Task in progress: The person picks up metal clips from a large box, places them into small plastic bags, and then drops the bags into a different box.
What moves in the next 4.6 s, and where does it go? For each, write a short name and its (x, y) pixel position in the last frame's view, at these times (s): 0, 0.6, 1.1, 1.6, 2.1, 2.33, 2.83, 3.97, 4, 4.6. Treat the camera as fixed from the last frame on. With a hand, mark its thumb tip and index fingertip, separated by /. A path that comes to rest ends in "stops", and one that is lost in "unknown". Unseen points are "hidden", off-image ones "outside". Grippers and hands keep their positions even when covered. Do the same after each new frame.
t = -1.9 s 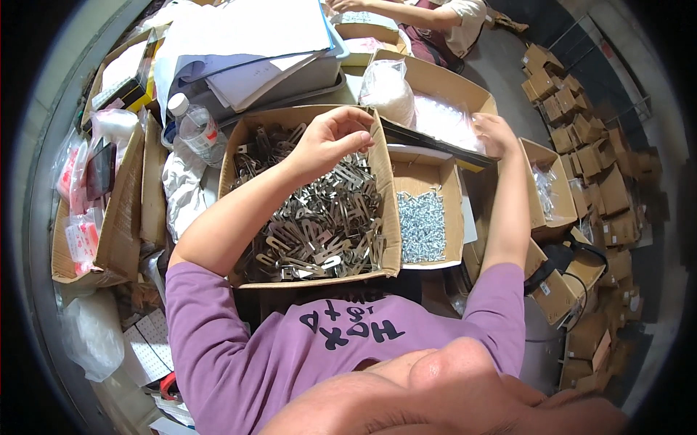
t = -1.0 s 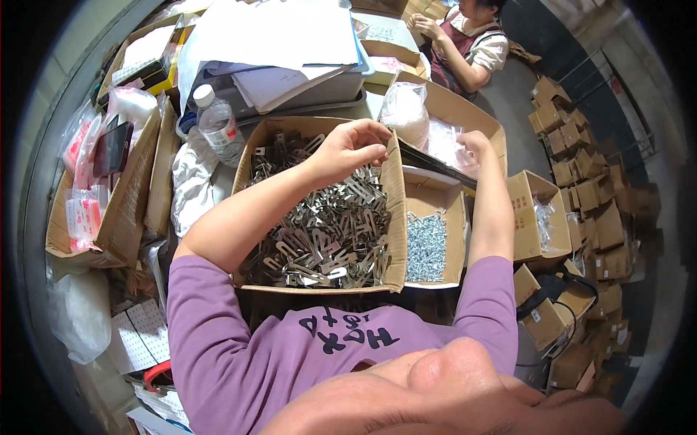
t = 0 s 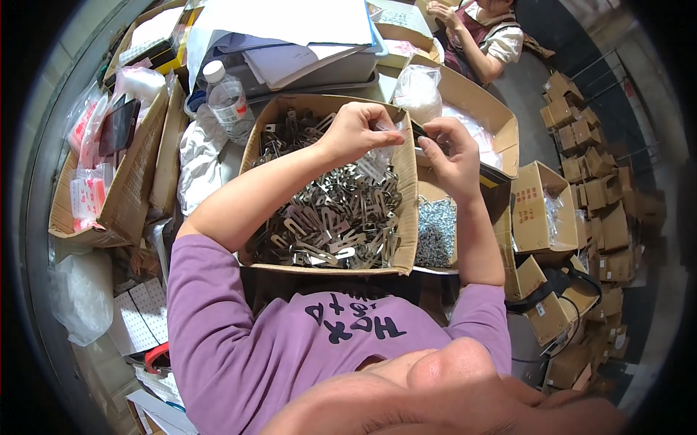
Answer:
small clear zip bag: (381, 148) (395, 135) (367, 108) (373, 117) (384, 131) (377, 127) (374, 129) (382, 140) stops
slotted metal clip: hidden hidden hidden (386, 155) (404, 154) (412, 141) (396, 121) hidden hidden hidden
left hand: (399, 135)/(387, 138) (394, 147)/(400, 126) (378, 120)/(371, 104) (382, 127)/(376, 112) (394, 151)/(395, 133) (395, 136)/(390, 119) (388, 118)/(380, 103) (395, 159)/(394, 144) (395, 159)/(395, 144) (395, 167)/(395, 150)
right hand: (422, 142)/(426, 129) (397, 173)/(396, 148) (397, 175)/(390, 168) (394, 173)/(395, 176) (418, 138)/(412, 142) (432, 128)/(429, 128) (403, 137)/(407, 126) (419, 177)/(419, 173) stops

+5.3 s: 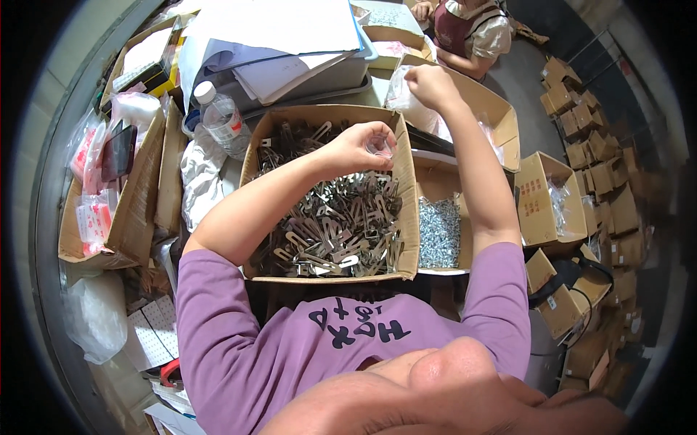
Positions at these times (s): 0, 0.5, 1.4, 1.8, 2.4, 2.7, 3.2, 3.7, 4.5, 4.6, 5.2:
small clear zip bag: (378, 147) (377, 137) (381, 144) (389, 156) (399, 139) (556, 158) hidden hidden hidden hidden hidden
left hand: (395, 167)/(394, 149) (393, 157)/(392, 140) (394, 162)/(404, 138) (391, 138)/(390, 138) (381, 124)/(384, 125) (390, 133)/(393, 125) (391, 154)/(393, 140) (394, 156)/(395, 142) (391, 147)/(387, 149) (392, 145)/(387, 144) (387, 154)/(387, 142)
right hand: (410, 84)/(406, 81) (410, 88)/(408, 87) (398, 160)/(395, 150) (402, 145)/(405, 139) (435, 141)/(440, 144) (568, 158)/(566, 167) (445, 137)/(443, 124) (464, 132)/(468, 124) (418, 145)/(423, 134) (418, 147)/(422, 135) (399, 166)/(400, 150)

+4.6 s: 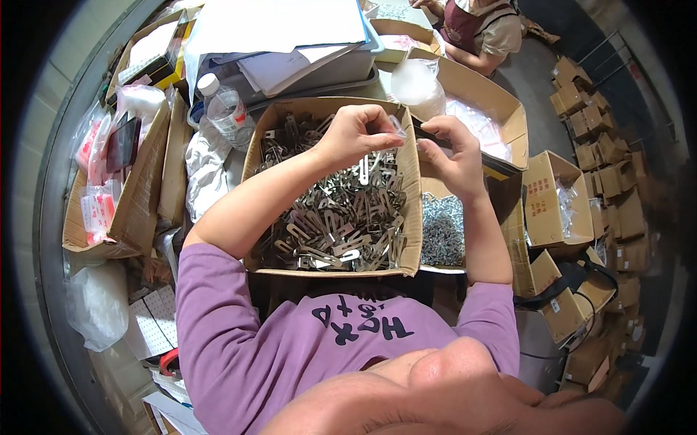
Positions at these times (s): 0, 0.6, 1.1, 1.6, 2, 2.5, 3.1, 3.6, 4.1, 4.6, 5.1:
small clear zip bag: (390, 137) (388, 140) (384, 139) (359, 101) (362, 94) (383, 120) (389, 136) (378, 131) (381, 127) (385, 131) (385, 132)
left hand: (397, 139)/(391, 137) (391, 148)/(392, 135) (382, 146)/(390, 120) (377, 110)/(364, 90) (375, 103)/(361, 81) (383, 131)/(390, 108) (408, 156)/(411, 135) (395, 144)/(401, 126) (394, 140)/(399, 119) (395, 145)/(401, 125) (395, 147)/(401, 126)
right hand: (422, 140)/(427, 129) (403, 160)/(405, 143) (398, 162)/(391, 147) (397, 164)/(398, 166) (378, 120)/(379, 124) (406, 114)/(406, 105) (429, 145)/(432, 141) (439, 195)/(433, 190) (437, 195)/(434, 190) (443, 196)/(440, 189) (447, 195)/(444, 189)

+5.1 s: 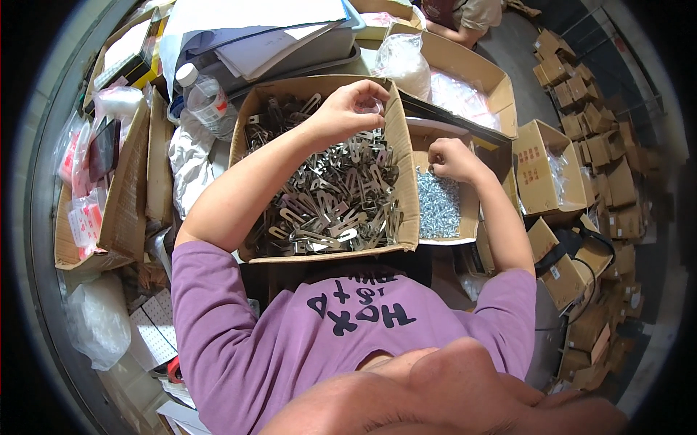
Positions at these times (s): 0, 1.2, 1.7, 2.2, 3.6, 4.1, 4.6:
small clear zip bag: (371, 108) (371, 107) (368, 101) (369, 100) (385, 119) (379, 128) (390, 112)
left hand: (383, 121)/(388, 101) (382, 125)/(387, 104) (380, 118)/(384, 97) (380, 117)/(383, 96) (384, 117)/(388, 102) (380, 110)/(379, 115) (368, 93)/(374, 95)
right hand: (437, 168)/(435, 162) (397, 67)/(395, 62) (406, 58)/(399, 57) (419, 54)/(415, 51) (395, 119)/(396, 111) (386, 118)/(388, 118) (416, 110)/(422, 114)

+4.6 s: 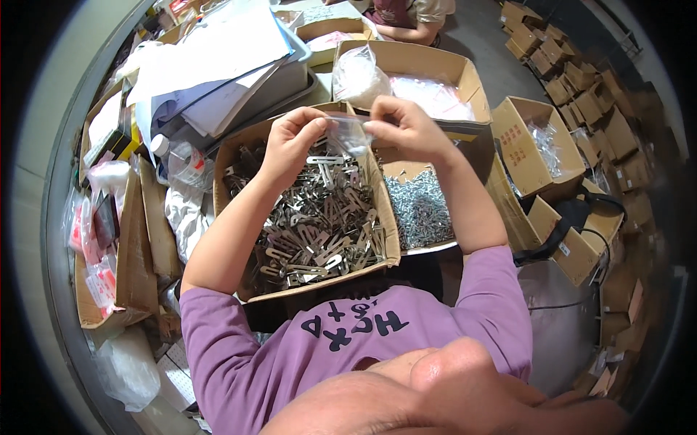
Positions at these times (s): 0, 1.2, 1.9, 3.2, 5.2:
small clear zip bag: hidden hidden (354, 135) (336, 139) (333, 138)
left hand: (322, 122)/(330, 122) (333, 125)/(335, 116) (345, 134)/(346, 117) (338, 144)/(334, 116) (354, 156)/(350, 135)
right hand: (371, 126)/(380, 128) (429, 113)/(433, 105) (362, 124)/(359, 120) (351, 171)/(337, 150) (402, 151)/(397, 149)

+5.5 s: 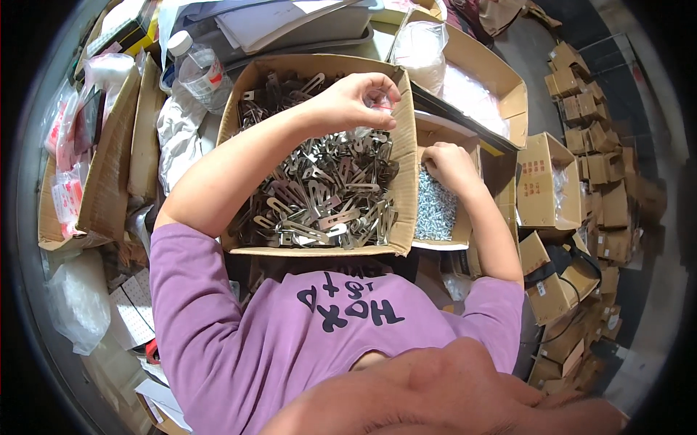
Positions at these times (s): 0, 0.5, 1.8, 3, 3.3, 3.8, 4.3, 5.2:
small clear zip bag: (378, 103) (377, 102) (378, 92) (388, 102) (381, 116) (451, 113) hidden hidden
left hand: (396, 127)/(396, 104) (395, 129)/(394, 105) (397, 119)/(396, 97) (393, 88)/(394, 84) (395, 94)/(394, 97) (388, 81)/(392, 81) (394, 98)/(398, 90) (396, 94)/(401, 85)
right hand: (431, 164)/(430, 162) (423, 165)/(421, 153) (420, 40)/(418, 35) (405, 95)/(409, 91) (400, 99)/(401, 95) (492, 111)/(493, 117) (507, 107)/(510, 105) (420, 94)/(414, 83)

